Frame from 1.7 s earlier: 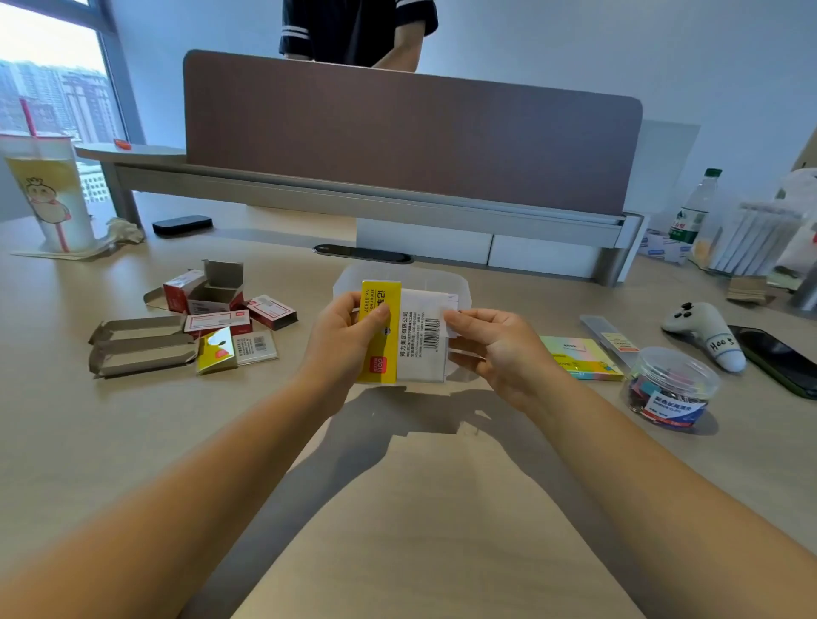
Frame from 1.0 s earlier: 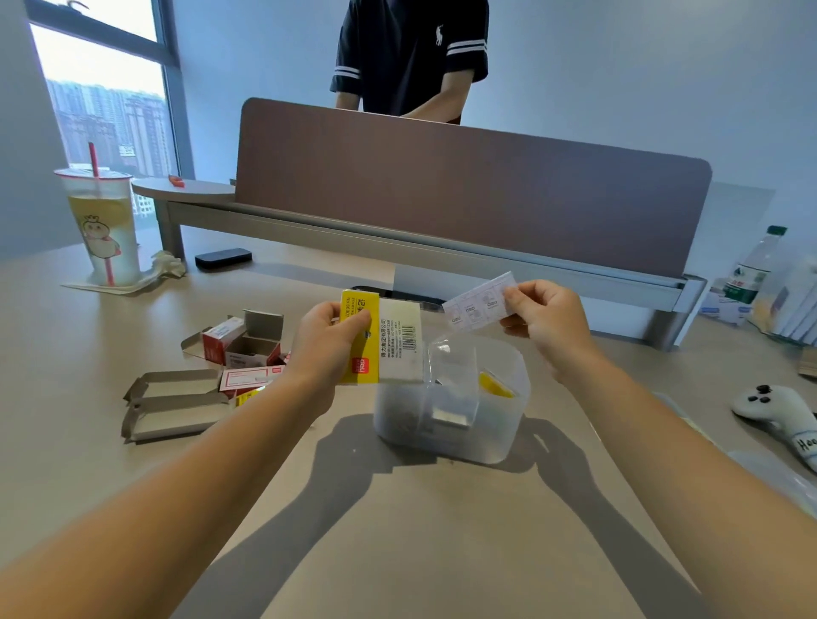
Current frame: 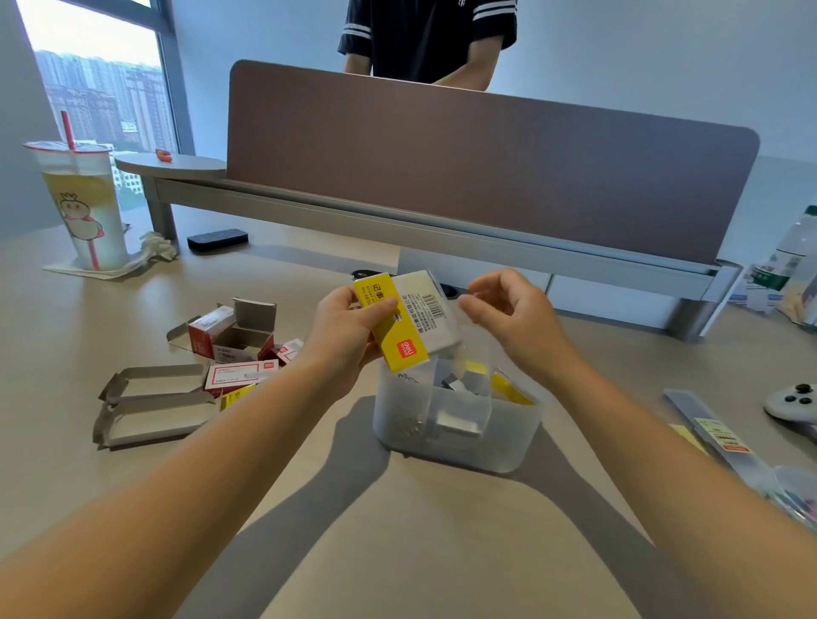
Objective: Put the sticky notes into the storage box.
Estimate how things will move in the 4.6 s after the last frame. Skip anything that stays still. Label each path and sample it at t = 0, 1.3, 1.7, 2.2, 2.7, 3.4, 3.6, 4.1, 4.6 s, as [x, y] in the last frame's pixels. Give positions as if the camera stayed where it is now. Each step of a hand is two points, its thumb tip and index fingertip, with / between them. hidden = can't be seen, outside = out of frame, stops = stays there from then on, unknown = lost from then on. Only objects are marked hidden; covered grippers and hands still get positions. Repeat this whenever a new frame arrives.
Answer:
yellow-topped clear sticky note packet: [407, 319] [407, 306] [405, 302] [425, 291] [423, 282] [414, 293] [412, 293] [409, 279] [404, 266]
blue sticky note pad: hidden hidden hidden [460, 306] [473, 306] [476, 305] [471, 311] [483, 321] [481, 326]
left hand: [391, 293]/[392, 286] [382, 277]/[382, 271] [378, 276]/[380, 270] [402, 271]/[405, 276] [395, 291]/[401, 299] [389, 293]/[396, 297] [388, 293]/[394, 297] [383, 279]/[391, 282] [371, 269]/[380, 271]
right hand: [456, 290]/[466, 285] [448, 311]/[451, 320] [444, 305]/[445, 315] [460, 300]/[456, 310] [477, 302]/[474, 310] [491, 296]/[486, 305] [489, 293]/[486, 303] [481, 292]/[480, 293] [480, 300]/[480, 301]

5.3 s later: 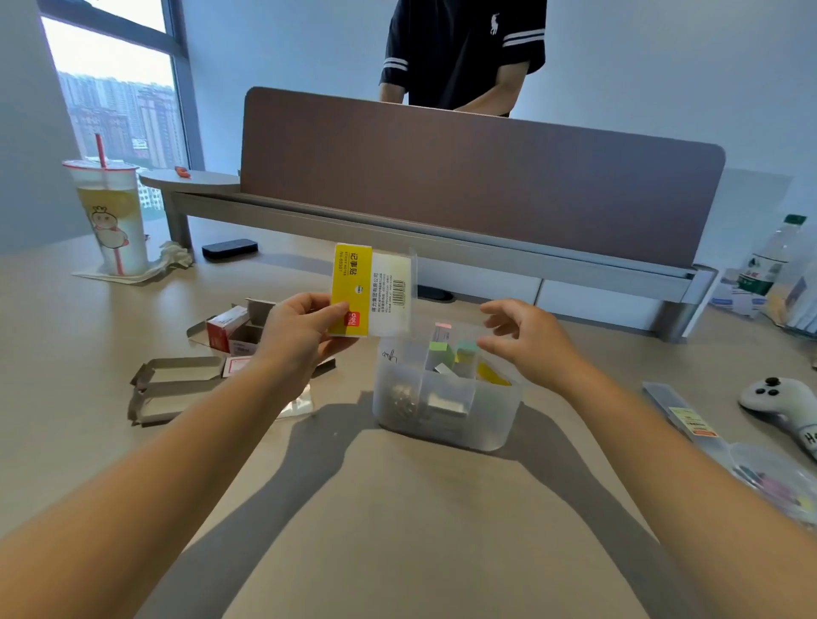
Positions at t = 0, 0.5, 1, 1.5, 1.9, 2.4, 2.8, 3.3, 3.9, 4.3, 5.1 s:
yellow-topped clear sticky note packet: [371, 292] [306, 425] [296, 459] [272, 427] stops
yellow-topped clear sticky note packet: [648, 431] [648, 431] [648, 431] [648, 431] [648, 431] [613, 433] [573, 441] [521, 454] [453, 431] [417, 413] [423, 402]
left hand: [342, 299]/[350, 301] [285, 422]/[277, 396] [309, 487]/[288, 446] [300, 456]/[276, 383] [519, 527]/[515, 465] [567, 521]/[554, 461] [561, 486]/[536, 404] [522, 434]/[530, 435] [445, 407]/[449, 407] [400, 388]/[407, 386] [402, 383]/[413, 373]
right hand: [473, 332]/[474, 300] [422, 470]/[418, 429] [405, 486]/[407, 446] [415, 491]/[415, 450] [574, 484]/[569, 449] [603, 457]/[619, 432] [600, 454]/[585, 432] [578, 428]/[561, 419] [497, 411]/[511, 425] [483, 405]/[488, 412] [467, 393]/[465, 404]

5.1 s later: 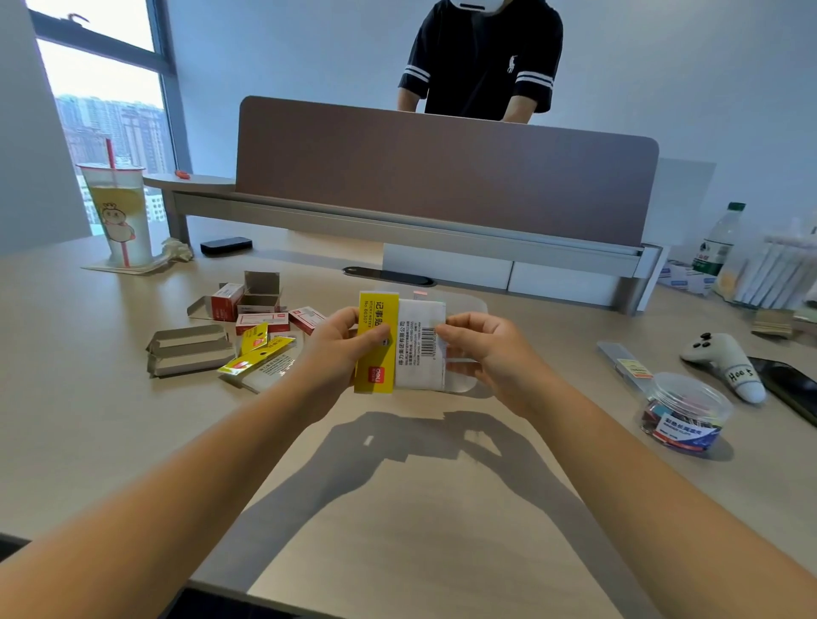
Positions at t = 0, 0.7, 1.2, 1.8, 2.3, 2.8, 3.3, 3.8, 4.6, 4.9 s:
yellow-topped clear sticky note packet: [401, 342] [371, 300] [351, 276] [352, 274] [355, 273] [358, 274] [359, 274] [357, 276] stops
green sticky note pad: [428, 319] [427, 256] [422, 245] [412, 244] [424, 240] [418, 240] [413, 248] [407, 261] [406, 245] [406, 245]
left hand: [383, 321]/[391, 312] [357, 279]/[362, 277] [336, 259]/[342, 259] [340, 257]/[344, 259] [341, 256]/[346, 256] [344, 256]/[350, 257] [345, 257]/[350, 257] [344, 259]/[350, 259] stops
right hand: [434, 327]/[432, 334] [458, 265]/[452, 279] [453, 252]/[452, 267] [438, 246]/[441, 256] [458, 241]/[458, 255] [445, 249]/[449, 259] [431, 266]/[432, 271] [418, 285]/[421, 283] [413, 320]/[411, 315] [411, 322]/[417, 317]

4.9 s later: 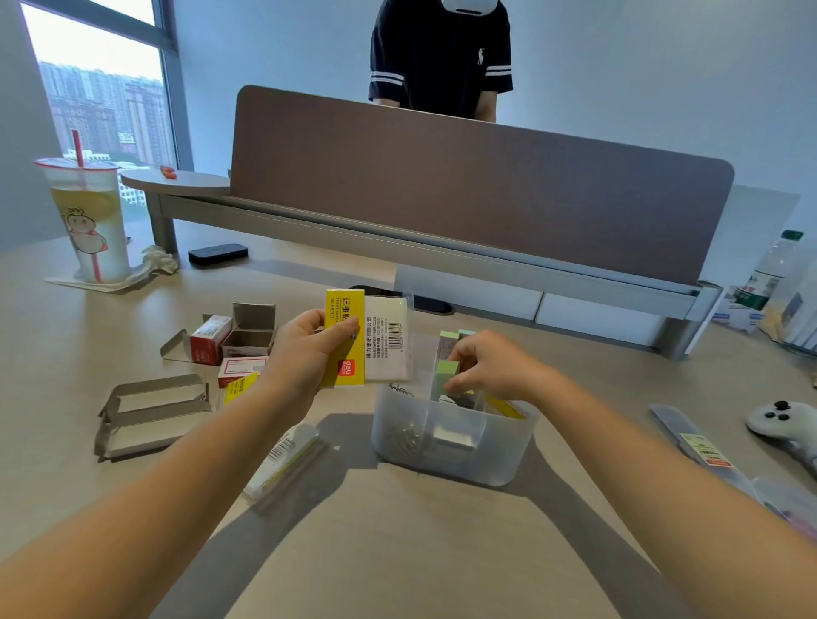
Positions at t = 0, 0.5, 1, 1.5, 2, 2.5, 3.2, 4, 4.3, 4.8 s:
yellow-topped clear sticky note packet: [366, 337] [370, 337] [368, 336] [399, 328] [416, 322] [431, 317] [366, 312] [362, 313] [363, 315] [365, 321]
pink sticky note pad: hidden hidden hidden hidden hidden [458, 340] [470, 318] [466, 336] [467, 342] [456, 373]
left hand: [349, 310]/[357, 311] [352, 310]/[360, 312] [352, 309]/[359, 310] [384, 305]/[389, 307] [398, 303]/[401, 299] [410, 295]/[412, 287] [348, 293]/[353, 292] [342, 293]/[349, 293] [345, 295]/[352, 295] [346, 301]/[351, 300]
right hand: [435, 385]/[442, 377] [452, 383]/[451, 359] [455, 374]/[454, 354] [447, 318]/[457, 315] [480, 321]/[486, 313] [456, 323]/[455, 333] [489, 302]/[492, 319] [470, 306]/[472, 312] [472, 315]/[473, 319] [447, 353]/[451, 349]

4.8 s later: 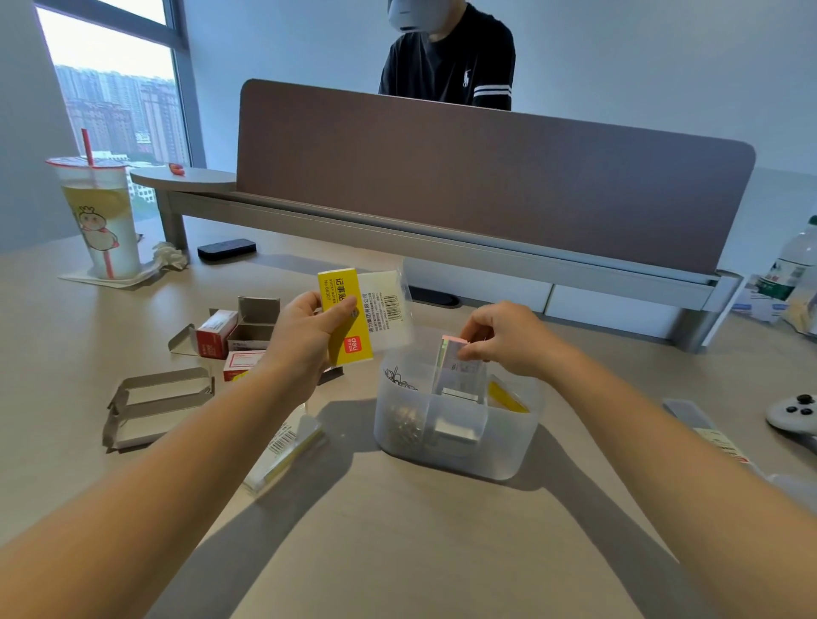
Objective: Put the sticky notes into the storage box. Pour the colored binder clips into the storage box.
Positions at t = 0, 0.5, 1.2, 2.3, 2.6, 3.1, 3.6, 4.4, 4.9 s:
yellow-topped clear sticky note packet: [365, 314] [319, 361] [303, 428] [269, 399] stops
clear binder clip jar with blue label: [801, 524] [801, 524] [801, 524] [801, 524] [796, 532] [628, 524] [559, 508] [570, 536] [597, 574]
round clear plastic lid: [809, 508] [809, 508] [809, 508] [809, 508] [808, 508] [647, 496] [575, 476] [593, 514] [615, 534]
bunch of colored binder clips: hidden [791, 561] [791, 561] [800, 550] [803, 547] [633, 546] [554, 526] [564, 562] [605, 606]
left hand: [346, 294]/[352, 293] [302, 351]/[297, 337] [318, 460]/[303, 421] [624, 605]/[605, 528] [630, 602]/[608, 522] [645, 577]/[597, 465] [581, 568]/[550, 472] [584, 618]/[545, 468] outside/[584, 511]
right hand: [450, 346]/[454, 341] [465, 396]/[464, 363] [408, 530]/[404, 484] [760, 525]/[803, 474] [754, 530]/[799, 483] [620, 528]/[660, 451] [554, 475]/[569, 409] [571, 557]/[581, 459] [643, 616]/[577, 487]

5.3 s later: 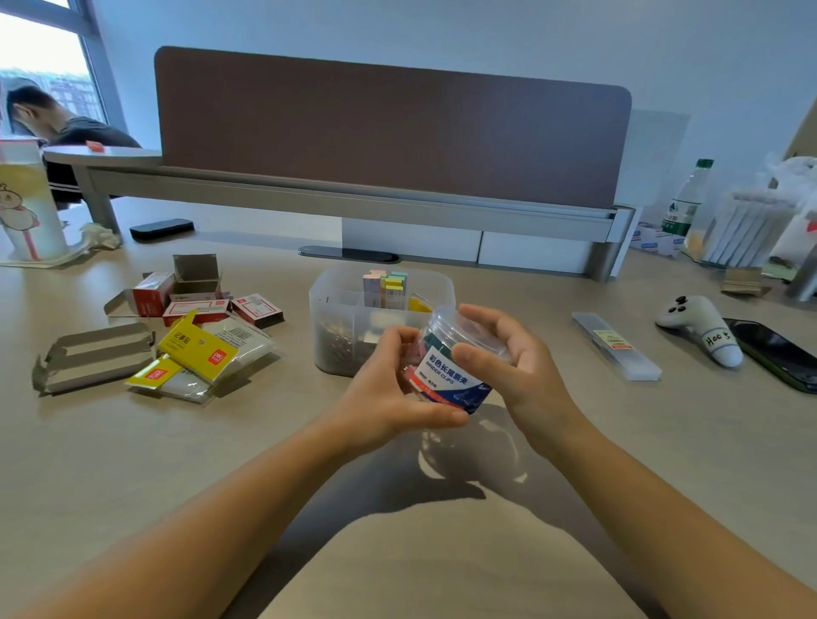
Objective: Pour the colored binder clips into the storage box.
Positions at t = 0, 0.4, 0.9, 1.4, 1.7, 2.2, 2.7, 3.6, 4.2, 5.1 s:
clear binder clip jar with blue label: [456, 364] [441, 369] [437, 373] [408, 368] [413, 365] [445, 277] [417, 223] [420, 236] stops
round clear plastic lid: [468, 336] [464, 345] [462, 348] [491, 395] [488, 404] [488, 410] stops
bunch of colored binder clips: [449, 364] [439, 368] [434, 372] [415, 366] [418, 362] [450, 275] [421, 228] [424, 246] [430, 249] [430, 264]
left hand: [469, 417]/[442, 337] [438, 400]/[430, 341] [431, 402]/[424, 345] [408, 401]/[404, 333] [411, 396]/[411, 333] [433, 235]/[450, 258] [418, 210]/[408, 209] [415, 249]/[416, 204] [420, 257]/[424, 198] [422, 263]/[427, 198]
right hand: [450, 340]/[468, 296] [456, 369]/[451, 307] [451, 367]/[457, 315] [464, 415]/[471, 355] [461, 405]/[468, 350] [464, 274]/[476, 241] [431, 247]/[441, 220] [431, 271]/[440, 247] [430, 285]/[441, 254] [423, 294]/[434, 256]

